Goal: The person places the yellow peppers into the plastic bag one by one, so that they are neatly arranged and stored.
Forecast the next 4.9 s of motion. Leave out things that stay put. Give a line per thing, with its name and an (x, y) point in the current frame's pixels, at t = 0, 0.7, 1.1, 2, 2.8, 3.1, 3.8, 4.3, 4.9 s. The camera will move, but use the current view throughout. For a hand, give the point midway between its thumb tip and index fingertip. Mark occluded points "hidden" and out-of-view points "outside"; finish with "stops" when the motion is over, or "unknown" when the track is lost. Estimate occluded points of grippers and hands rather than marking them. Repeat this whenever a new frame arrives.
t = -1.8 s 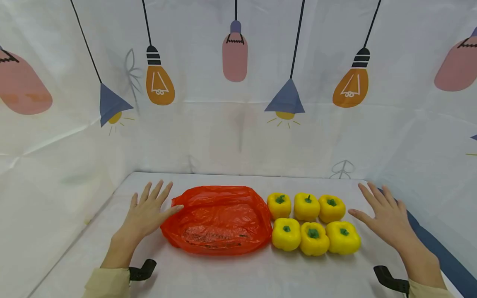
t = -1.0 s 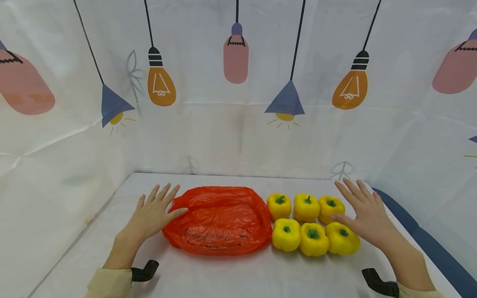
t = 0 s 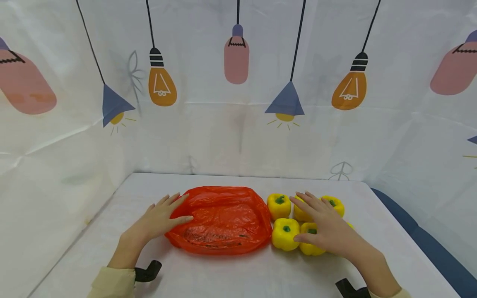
yellow bell pepper: (285, 234) (284, 235) (284, 230) (247, 219) (213, 209) (210, 209) stops
left hand: (188, 208) (184, 216) (180, 214) (178, 211) (181, 213) stops
right hand: (294, 221) (282, 239) (281, 233) (244, 220) (209, 210) (207, 210) (206, 210) (216, 210) (245, 218)

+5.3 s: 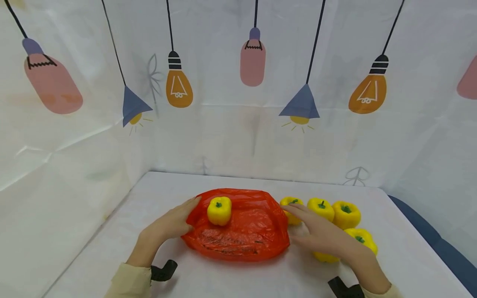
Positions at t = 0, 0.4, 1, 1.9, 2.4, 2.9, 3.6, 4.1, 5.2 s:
yellow bell pepper: (326, 248) (326, 245) (324, 246) (307, 234) (287, 221) (264, 216) (244, 214) (242, 213) (240, 214)
right hand: (287, 225) (315, 243) (323, 251) (305, 233) (283, 223) (262, 216) (241, 214) (238, 214) (249, 215)

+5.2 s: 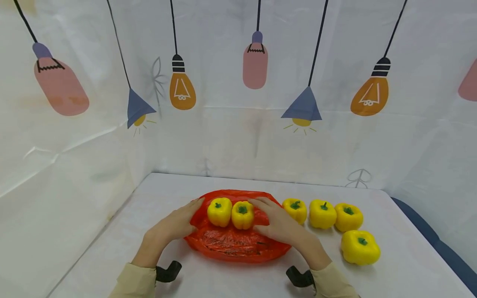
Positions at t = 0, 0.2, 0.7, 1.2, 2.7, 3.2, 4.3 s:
yellow bell pepper: (361, 248) (361, 248) (361, 248) (361, 248) (357, 244) (340, 236) (284, 210)
right hand: (251, 216) (257, 217) (279, 222) (308, 227) (354, 241) (338, 237) (282, 211)

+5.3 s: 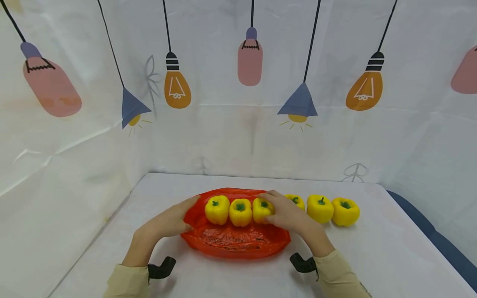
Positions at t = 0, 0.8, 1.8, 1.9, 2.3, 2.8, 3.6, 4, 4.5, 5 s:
yellow bell pepper: (295, 204) (291, 205) (291, 202) (291, 200) (289, 195) (262, 212) (216, 234) stops
right hand: (261, 210) (280, 205) (289, 203) (290, 201) (287, 195) (259, 213) (211, 237) (212, 243) (211, 240) (237, 223)

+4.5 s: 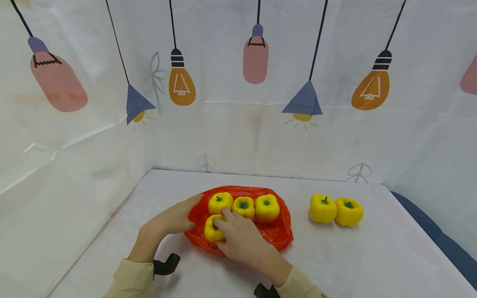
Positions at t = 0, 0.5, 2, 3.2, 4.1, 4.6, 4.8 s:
yellow bell pepper: (323, 209) (323, 209) (319, 210) (292, 206) (255, 227) (248, 230) (245, 230)
right hand: (214, 238) (240, 221) (319, 210) (291, 206) (253, 228) (244, 233) (242, 232)

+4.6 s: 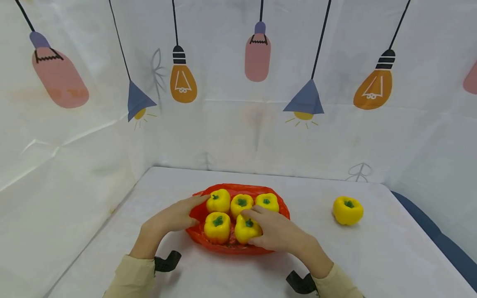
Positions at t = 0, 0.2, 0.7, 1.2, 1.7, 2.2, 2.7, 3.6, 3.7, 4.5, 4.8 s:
yellow bell pepper: (348, 210) (348, 210) (348, 210) (348, 210) (348, 210) (348, 210) (346, 210) (339, 215) (337, 215) (320, 214) (314, 213)
right hand: (244, 232) (243, 231) (239, 231) (246, 226) (269, 214) (307, 203) (336, 206) (337, 216) (335, 216) (317, 215) (310, 214)

